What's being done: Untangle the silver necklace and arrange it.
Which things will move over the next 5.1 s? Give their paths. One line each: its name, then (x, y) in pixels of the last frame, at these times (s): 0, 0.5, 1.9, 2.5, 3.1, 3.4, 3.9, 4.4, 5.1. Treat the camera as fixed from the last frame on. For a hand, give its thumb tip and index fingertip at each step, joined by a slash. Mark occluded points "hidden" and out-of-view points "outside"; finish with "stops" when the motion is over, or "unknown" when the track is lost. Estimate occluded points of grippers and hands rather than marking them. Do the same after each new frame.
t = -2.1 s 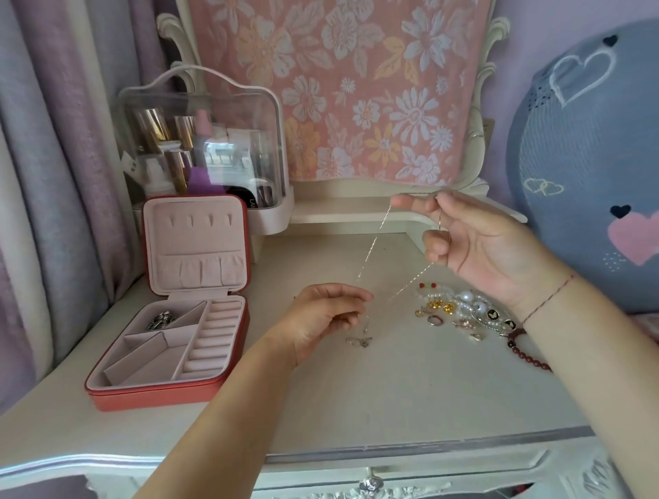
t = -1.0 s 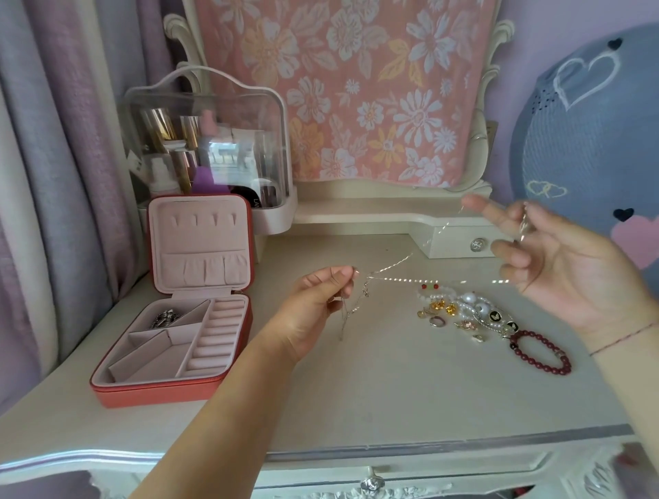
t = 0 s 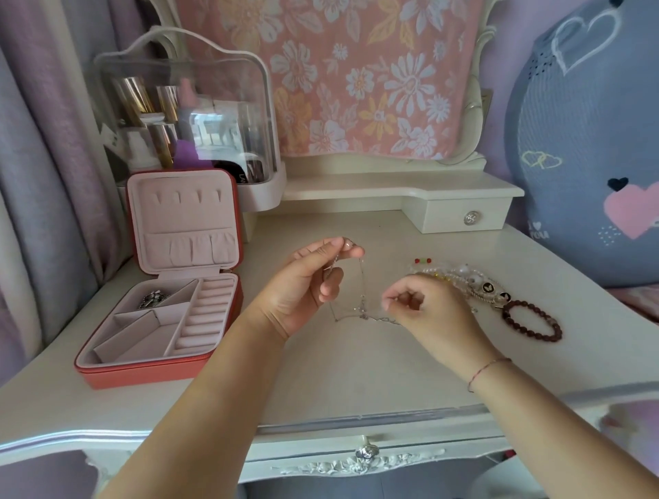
thin silver necklace with small pendant: (358, 276) (359, 274) (373, 313) (372, 316) (360, 296) (354, 296) (365, 287) (373, 274) (374, 285)
silver chain with ball charm: (362, 315) (354, 317) (383, 326) (376, 330) (372, 324) (353, 322) (368, 315) (373, 319) (376, 321)
left hand: (343, 242)/(352, 250) (336, 236)/(348, 242) (376, 323)/(378, 317) (372, 294)/(376, 301) (365, 264)/(375, 268) (355, 255)/(368, 262) (344, 261)/(348, 270) (369, 260)/(377, 267) (375, 277)/(374, 282)
right hand: (384, 304)/(382, 304) (358, 308)/(353, 312) (389, 301)/(384, 299) (378, 315)/(378, 319) (363, 310)/(363, 307) (360, 326)/(358, 320) (391, 276)/(382, 281) (375, 263)/(376, 270) (387, 267)/(373, 274)

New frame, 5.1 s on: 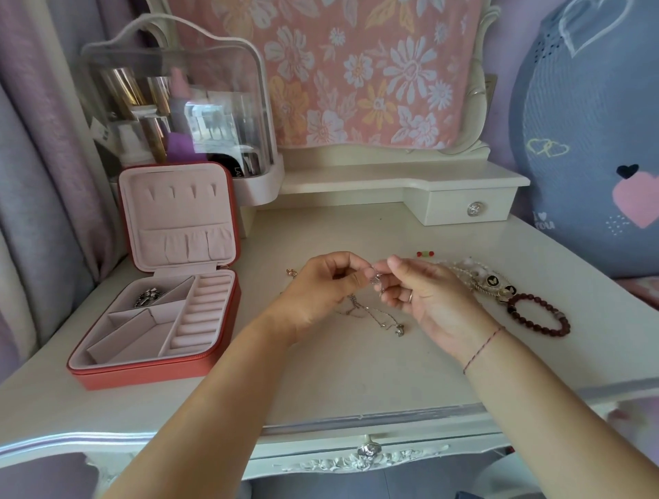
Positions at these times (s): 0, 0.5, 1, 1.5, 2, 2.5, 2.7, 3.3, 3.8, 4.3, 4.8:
thin silver necklace with small pendant: (375, 280) (370, 275) (379, 269) (377, 265) (372, 265) (369, 257) (374, 261) (388, 279) (383, 271) (380, 277) (367, 272)
left hand: (375, 271)/(375, 276) (368, 258)/(369, 268) (373, 265)/(375, 270) (376, 261)/(377, 271) (368, 256)/(368, 273) (359, 252)/(365, 267) (365, 255)/(369, 271) (383, 273)/(388, 287) (373, 265)/(377, 272) (375, 265)/(377, 272) (357, 249)/(361, 255)
right hand: (388, 261)/(373, 268) (379, 282)/(370, 278) (394, 267)/(390, 267) (389, 270)/(387, 274) (382, 270)/(380, 267) (379, 273)/(379, 263) (381, 265)/(380, 265) (389, 261)/(386, 264) (403, 256)/(399, 261) (388, 265)/(381, 268) (371, 281)/(373, 282)

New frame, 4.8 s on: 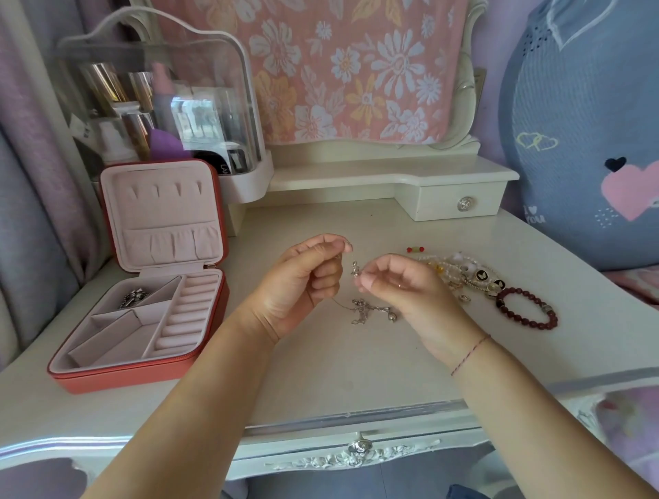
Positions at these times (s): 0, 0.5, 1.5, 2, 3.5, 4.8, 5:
thin silver necklace with small pendant: (354, 269) (344, 216) (376, 210) (383, 184) (378, 231) (339, 266) (339, 269)
silver chain with ball charm: (371, 311) (376, 311) (377, 338) stops
left hand: (344, 246)/(347, 252) (282, 217)/(283, 221) (333, 246)/(341, 252) (381, 296)/(388, 278) (306, 230)/(310, 232) (329, 233)/(340, 237) (321, 231)/(334, 233)
right hand: (358, 278)/(361, 279) (443, 212)/(435, 225) (381, 145)/(361, 137) (390, 79)/(370, 67) (552, 183)/(498, 151) (336, 277)/(328, 281) (349, 271)/(343, 276)

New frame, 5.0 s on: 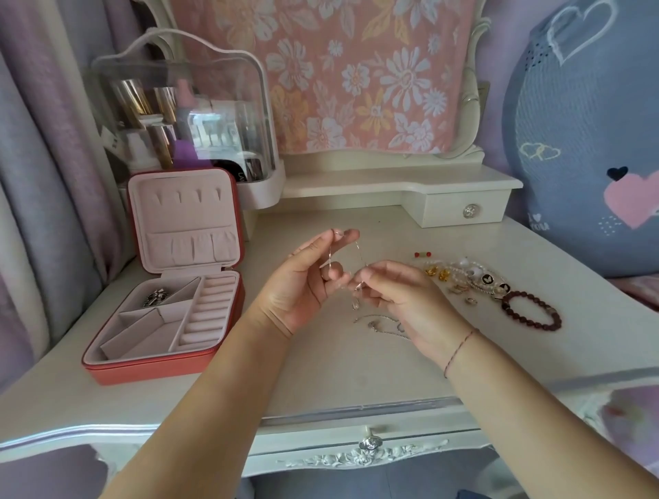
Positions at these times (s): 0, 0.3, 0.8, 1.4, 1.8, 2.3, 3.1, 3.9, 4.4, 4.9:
thin silver necklace with small pendant: (352, 270) (356, 267) (356, 263) (346, 261) (357, 258) (359, 259) (362, 254) (356, 252) (357, 257) (353, 257)
left hand: (335, 234)/(348, 236) (332, 231)/(341, 233) (329, 234)/(333, 235) (308, 222)/(314, 223) (324, 230)/(330, 233) (326, 228)/(334, 232) (320, 230)/(327, 235) (315, 216)/(315, 228) (322, 218)/(321, 236) (310, 219)/(313, 234)
right hand: (360, 272)/(355, 277) (368, 274)/(364, 281) (368, 280)/(358, 287) (367, 280)/(361, 292) (374, 281)/(370, 286) (366, 276)/(361, 295) (398, 248)/(387, 267) (382, 281)/(369, 271) (375, 275)/(376, 268) (370, 285)/(368, 263)

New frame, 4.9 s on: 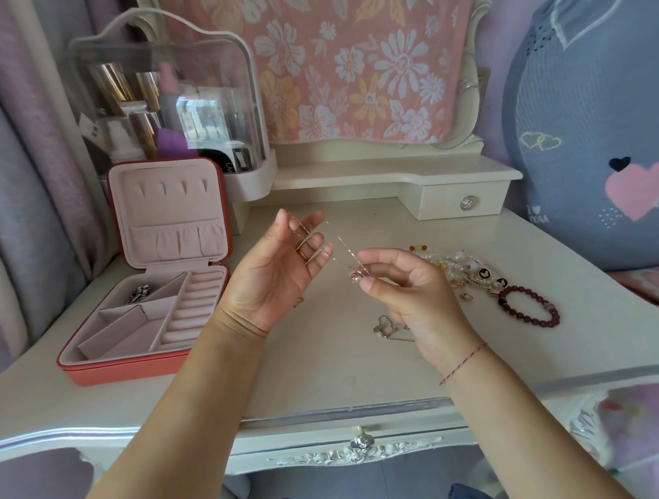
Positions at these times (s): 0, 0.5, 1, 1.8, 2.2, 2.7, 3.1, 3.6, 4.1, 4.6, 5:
thin silver necklace with small pendant: (343, 252) (333, 259) (333, 260) (344, 262) (350, 276) (354, 285) (348, 291) (346, 307) (379, 294) (359, 286) (355, 286)
left hand: (294, 212)/(299, 227) (294, 210)/(299, 224) (300, 216)/(308, 233) (288, 214)/(299, 230) (309, 238)/(316, 253) (355, 238)/(356, 260) (339, 238)/(346, 252) (312, 224)/(311, 258) (378, 312)/(385, 295) (359, 272)/(365, 279) (351, 264)/(356, 273)
right hand: (361, 281)/(359, 258) (352, 279)/(344, 279) (355, 278)/(353, 279) (367, 276)/(347, 275) (370, 262)/(378, 260) (368, 261)/(359, 261) (372, 266)/(367, 255) (397, 277)/(382, 246) (397, 272)/(388, 240) (370, 276)/(366, 265) (365, 286)/(362, 278)

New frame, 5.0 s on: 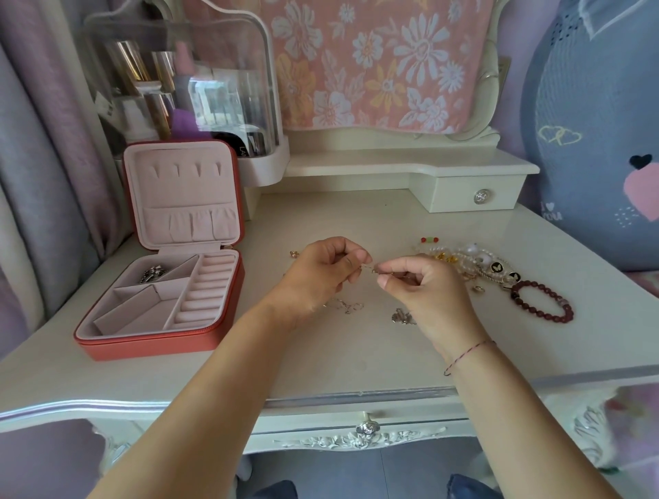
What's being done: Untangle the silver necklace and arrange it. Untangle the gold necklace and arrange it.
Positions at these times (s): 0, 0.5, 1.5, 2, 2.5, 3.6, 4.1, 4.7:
thin silver necklace with small pendant: (368, 274) (372, 276) (375, 263) (375, 257) (372, 259) (410, 261) (405, 268) (410, 269)
left hand: (364, 252)/(369, 261) (366, 267)/(370, 276) (372, 259)/(373, 261) (380, 256)/(380, 253) (377, 260)/(378, 256) (365, 222)/(365, 225) (380, 220)/(380, 214) (385, 219)/(385, 212)
right hand: (377, 274)/(375, 266) (383, 275)/(377, 266) (389, 259)/(388, 266) (400, 255)/(402, 257) (369, 262)/(372, 248) (474, 305)/(471, 305) (429, 317)/(446, 317) (434, 319)/(449, 314)

